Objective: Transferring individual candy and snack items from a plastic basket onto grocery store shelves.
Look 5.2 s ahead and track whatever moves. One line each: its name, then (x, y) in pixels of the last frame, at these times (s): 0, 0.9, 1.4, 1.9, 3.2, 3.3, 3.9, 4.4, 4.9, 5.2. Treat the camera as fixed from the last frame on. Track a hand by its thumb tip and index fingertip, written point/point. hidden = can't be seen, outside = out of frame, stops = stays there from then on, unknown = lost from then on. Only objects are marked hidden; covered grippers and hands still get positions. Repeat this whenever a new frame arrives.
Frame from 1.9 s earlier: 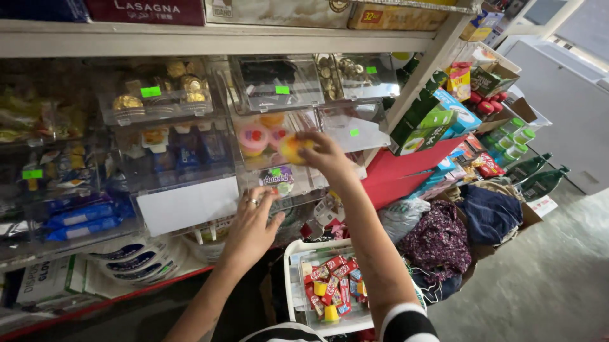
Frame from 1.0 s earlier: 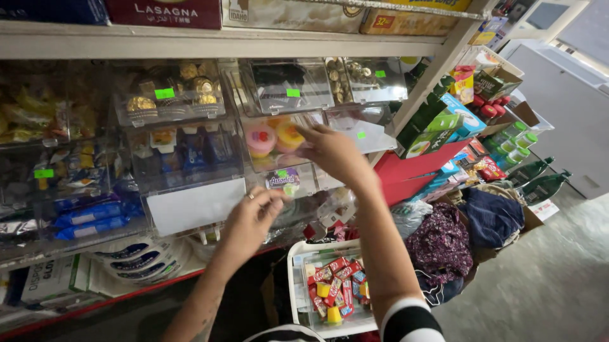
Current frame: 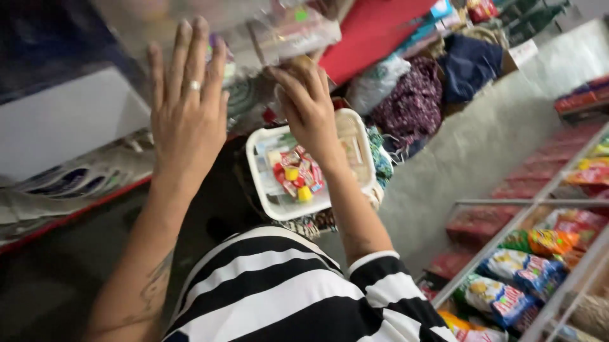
clear bin lid with green sticker: (195, 10) outside outside stops
small yellow jelly cup: (291, 174) (287, 169) (285, 166) (23, 46) outside outside outside outside outside hidden
left hand: (229, 92)/(216, 46) (269, 170)/(273, 164) (273, 172)/(278, 169) (68, 63)/(15, 14) (11, 9)/(20, 5) (9, 9)/outside (10, 6)/(18, 1) (9, 14)/(13, 2) (14, 13)/(20, 7) (15, 15)/(23, 15)
right hand: (282, 94)/(275, 69) (279, 168)/(283, 152) (283, 171)/(292, 156) (97, 74)/(58, 29) outside outside outside outside outside outside

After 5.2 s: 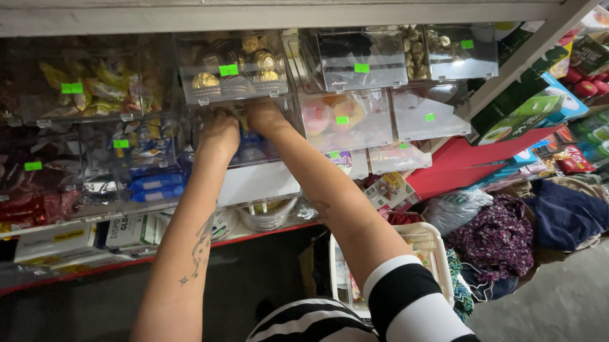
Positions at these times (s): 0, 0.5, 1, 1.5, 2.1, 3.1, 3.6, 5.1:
small yellow jelly cup: (374, 309) (374, 309) (374, 309) (374, 309) (366, 309) (335, 212) (244, 135) (248, 114)
left hand: (229, 129)/(231, 127) (232, 129)/(232, 120) (235, 130)/(235, 119) (240, 177)/(245, 161) (365, 298)/(367, 289) (321, 221)/(333, 183) (229, 142)/(237, 132) (236, 126)/(239, 106)
right hand: (250, 115)/(245, 103) (246, 118)/(249, 113) (253, 127)/(250, 118) (256, 167)/(250, 154) (368, 310)/(372, 301) (338, 227)/(346, 185) (261, 149)/(262, 143) (262, 129)/(265, 128)

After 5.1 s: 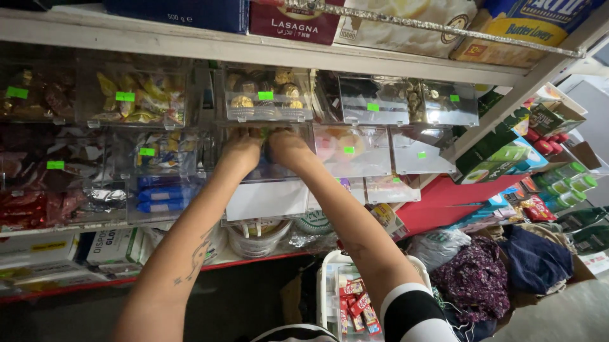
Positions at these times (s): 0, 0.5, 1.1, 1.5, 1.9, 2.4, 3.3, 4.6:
small yellow jelly cup: (394, 317) (394, 317) (394, 317) (394, 317) (381, 321) (359, 309) (226, 135) (229, 131)
left hand: (252, 146)/(255, 130) (252, 121)/(248, 114) (260, 183)/(259, 162) (346, 295)/(343, 295) (341, 319)/(347, 313) (361, 315)/(376, 296) (216, 143)/(220, 124) (218, 143)/(218, 144)
right hand: (273, 150)/(275, 150) (251, 124)/(249, 112) (282, 189)/(269, 162) (400, 280)/(395, 274) (384, 327)/(393, 311) (367, 301)/(367, 297) (223, 151)/(235, 132) (230, 139)/(227, 132)

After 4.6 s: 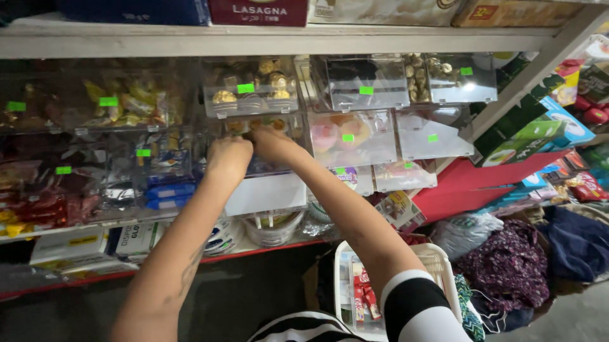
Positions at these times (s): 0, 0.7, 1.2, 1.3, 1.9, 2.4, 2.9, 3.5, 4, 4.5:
small yellow jelly cup: (249, 139) hidden hidden hidden hidden (253, 169) hidden hidden hidden hidden
small yellow jelly cup: hidden hidden (437, 294) (436, 292) (409, 260) (355, 199) (264, 158) (268, 159) (266, 160) hidden
left hand: (239, 152)/(239, 153) (377, 299)/(378, 296) (357, 304)/(363, 299) (357, 304)/(360, 300) (378, 296)/(382, 288) (331, 205)/(324, 193) (244, 169)/(251, 167) (249, 167)/(251, 168) (251, 166)/(251, 168) (371, 263)/(367, 262)
right hand: (251, 146)/(248, 139) (429, 296)/(427, 288) (421, 299)/(433, 290) (423, 295)/(429, 289) (407, 302)/(426, 283) (346, 211)/(357, 175) (277, 171)/(264, 139) (277, 164)/(267, 156) (276, 168)/(273, 165) (418, 254)/(413, 253)

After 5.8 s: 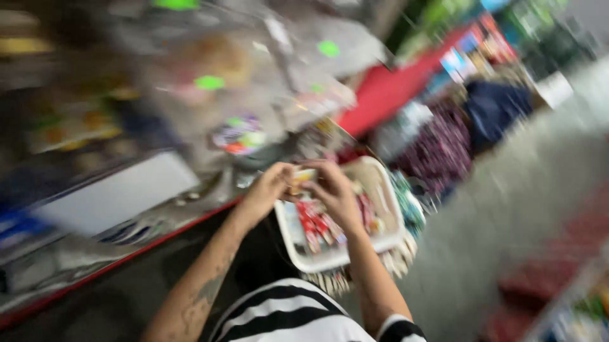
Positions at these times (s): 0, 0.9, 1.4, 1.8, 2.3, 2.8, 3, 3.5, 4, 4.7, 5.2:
small yellow jelly cup: (302, 179) (125, 102) (127, 98) (127, 100) hidden hidden hidden hidden hidden hidden hidden
small yellow jelly cup: hidden hidden hidden hidden hidden (359, 178) (359, 180) (362, 178) (302, 129) (81, 80) (71, 83)
left hand: (290, 171)/(298, 171) (101, 115)/(109, 105) (112, 123)/(115, 124) (115, 124)/(114, 123) (138, 120)/(128, 123) (303, 214)/(309, 208) (301, 230)/(304, 218) (304, 226)/(307, 218) (299, 142)/(289, 123) (84, 106)/(90, 90) (62, 108)/(79, 107)
right hand: (304, 184)/(306, 169) (156, 118)/(144, 98) (158, 95)/(151, 96) (161, 103)/(152, 103) (182, 144)/(144, 126) (363, 187)/(363, 183) (357, 184)/(365, 177) (355, 178)/(369, 172) (299, 153)/(309, 115) (94, 95)/(61, 64) (86, 90)/(41, 69)

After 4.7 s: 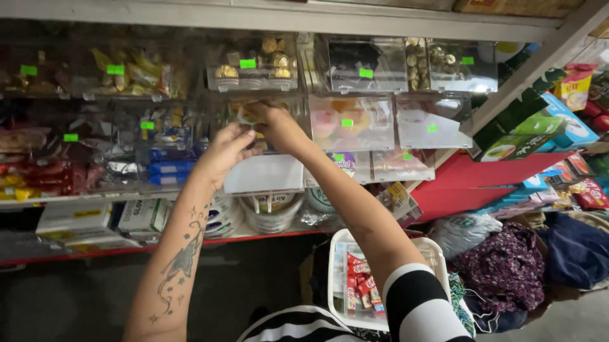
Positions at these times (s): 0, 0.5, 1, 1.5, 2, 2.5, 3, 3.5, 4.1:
small yellow jelly cup: (250, 116) (235, 116) hidden hidden hidden hidden hidden hidden hidden
small yellow jelly cup: hidden hidden hidden hidden (401, 296) (404, 220) (266, 131) (249, 116) (244, 116)
left hand: (251, 133)/(256, 124) (234, 131)/(242, 132) (365, 207)/(371, 198) (385, 305)/(389, 299) (393, 309)/(398, 292) (392, 230)/(391, 207) (252, 140)/(255, 119) (231, 134)/(236, 121) (228, 136)/(233, 131)
right hand: (253, 127)/(247, 104) (243, 122)/(225, 103) (397, 208)/(389, 186) (415, 303)/(424, 299) (402, 295)/(408, 298) (399, 236)/(408, 206) (273, 147)/(268, 110) (266, 126)/(260, 119) (258, 129)/(257, 109)

